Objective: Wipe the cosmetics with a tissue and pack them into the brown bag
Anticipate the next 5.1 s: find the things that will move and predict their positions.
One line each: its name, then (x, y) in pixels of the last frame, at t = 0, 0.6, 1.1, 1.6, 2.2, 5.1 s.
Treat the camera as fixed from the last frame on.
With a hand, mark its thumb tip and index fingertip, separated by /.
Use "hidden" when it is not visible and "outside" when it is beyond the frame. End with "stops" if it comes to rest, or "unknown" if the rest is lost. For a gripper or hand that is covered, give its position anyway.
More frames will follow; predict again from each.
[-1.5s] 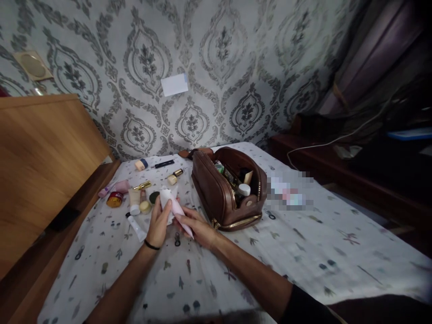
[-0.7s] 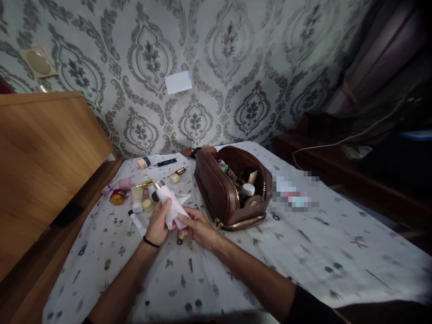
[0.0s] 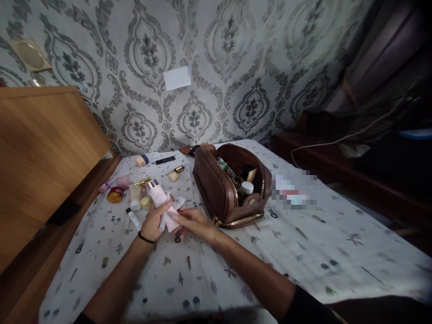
pale pink tube with silver cap: (163, 204) (171, 229) (175, 227) (173, 217) (176, 213) (222, 159)
white tissue: (173, 207) (177, 226) (176, 219) (150, 225) (161, 195) hidden
left hand: (173, 201)/(172, 199) (182, 225)/(183, 230) (185, 229)/(183, 217) (161, 229)/(158, 231) (175, 213)/(181, 199) (232, 149)/(220, 153)
right hand: (173, 215)/(170, 224) (182, 205)/(180, 203) (182, 205)/(183, 198) (186, 198)/(187, 203) (180, 202)/(177, 213) unknown

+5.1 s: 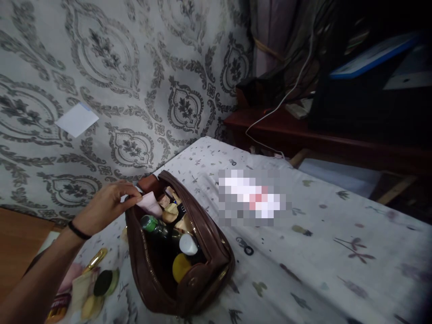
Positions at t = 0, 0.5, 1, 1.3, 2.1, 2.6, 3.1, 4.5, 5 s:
slim black tube with silver cap: (121, 210) (121, 210) (121, 210) (121, 210) (125, 208) (106, 228) outside outside outside
left hand: (145, 196)/(141, 203) (142, 195)/(143, 191) (125, 252)/(131, 253) (139, 282)/(146, 279) (118, 218)/(116, 214) (92, 251)/(95, 245) outside/(96, 311) outside outside

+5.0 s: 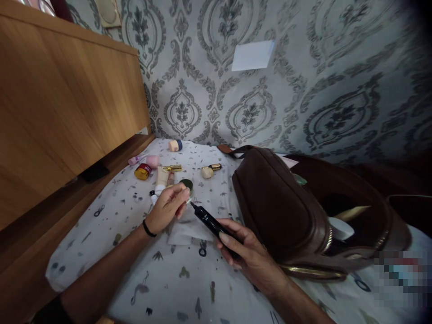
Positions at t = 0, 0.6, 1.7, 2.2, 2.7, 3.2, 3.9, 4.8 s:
white tissue: (188, 231) (188, 231) (188, 231) (188, 231) (188, 231) (188, 231) (193, 225) (179, 207)
slim black tube with silver cap: (212, 224) (217, 227) (219, 231) (219, 233) (223, 223) (218, 232) (223, 220) (212, 235)
left hand: (190, 189)/(183, 203) (201, 207)/(201, 204) (198, 201)/(197, 201) (199, 203)/(195, 207) (204, 221)/(198, 216) (196, 201)/(186, 211) (197, 228)/(192, 224) (195, 195)/(188, 208)
right hand: (219, 232)/(210, 223) (223, 229)/(212, 223) (224, 228)/(213, 225) (224, 229)/(211, 226) (230, 224)/(220, 219) (224, 228)/(210, 223) (233, 223)/(222, 215) (231, 229)/(216, 241)

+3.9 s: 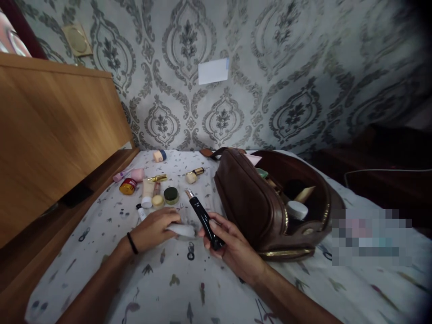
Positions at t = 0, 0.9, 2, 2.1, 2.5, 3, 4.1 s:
white tissue: (181, 230) (165, 215) (185, 221) (185, 221) (196, 212) (190, 214) (197, 212)
slim black tube with silver cap: (204, 221) (194, 236) (195, 228) (196, 228) (191, 222) (197, 224) (197, 226)
left hand: (182, 233)/(178, 230) (174, 201)/(171, 215) (189, 212)/(190, 203) (189, 213)/(188, 198) (195, 214)/(193, 196) (193, 216)/(193, 192) (201, 204)/(200, 202)
right hand: (210, 221)/(203, 216) (207, 227)/(199, 241) (193, 243)/(203, 243) (192, 244)/(205, 243) (195, 242)/(192, 229) (190, 244)/(194, 227) (200, 238)/(198, 225)

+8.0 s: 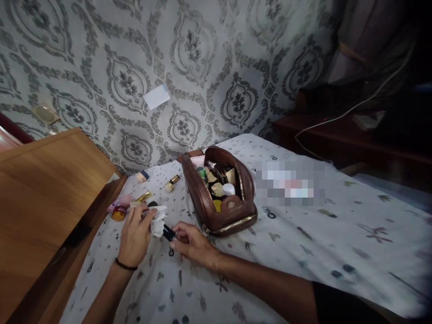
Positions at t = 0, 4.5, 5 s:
left hand: (144, 217)/(155, 208) (200, 153)/(198, 158) (203, 151)/(193, 158)

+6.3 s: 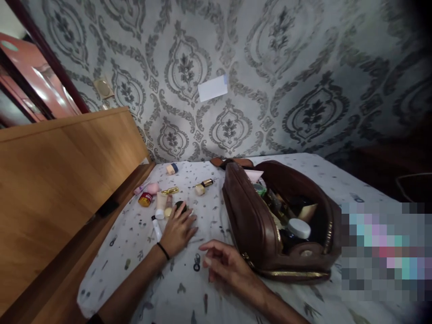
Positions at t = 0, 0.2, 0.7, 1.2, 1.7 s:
white tissue: (179, 229) (177, 230) (172, 235) stops
left hand: (196, 229)/(198, 219) (200, 233)/(203, 222) (171, 212)/(178, 207) (159, 209)/(156, 212) (156, 224)/(156, 220)
right hand: (203, 258)/(198, 252) (203, 258)/(199, 255) (178, 245)/(180, 246) (187, 233)/(184, 234) (186, 234)/(183, 236)

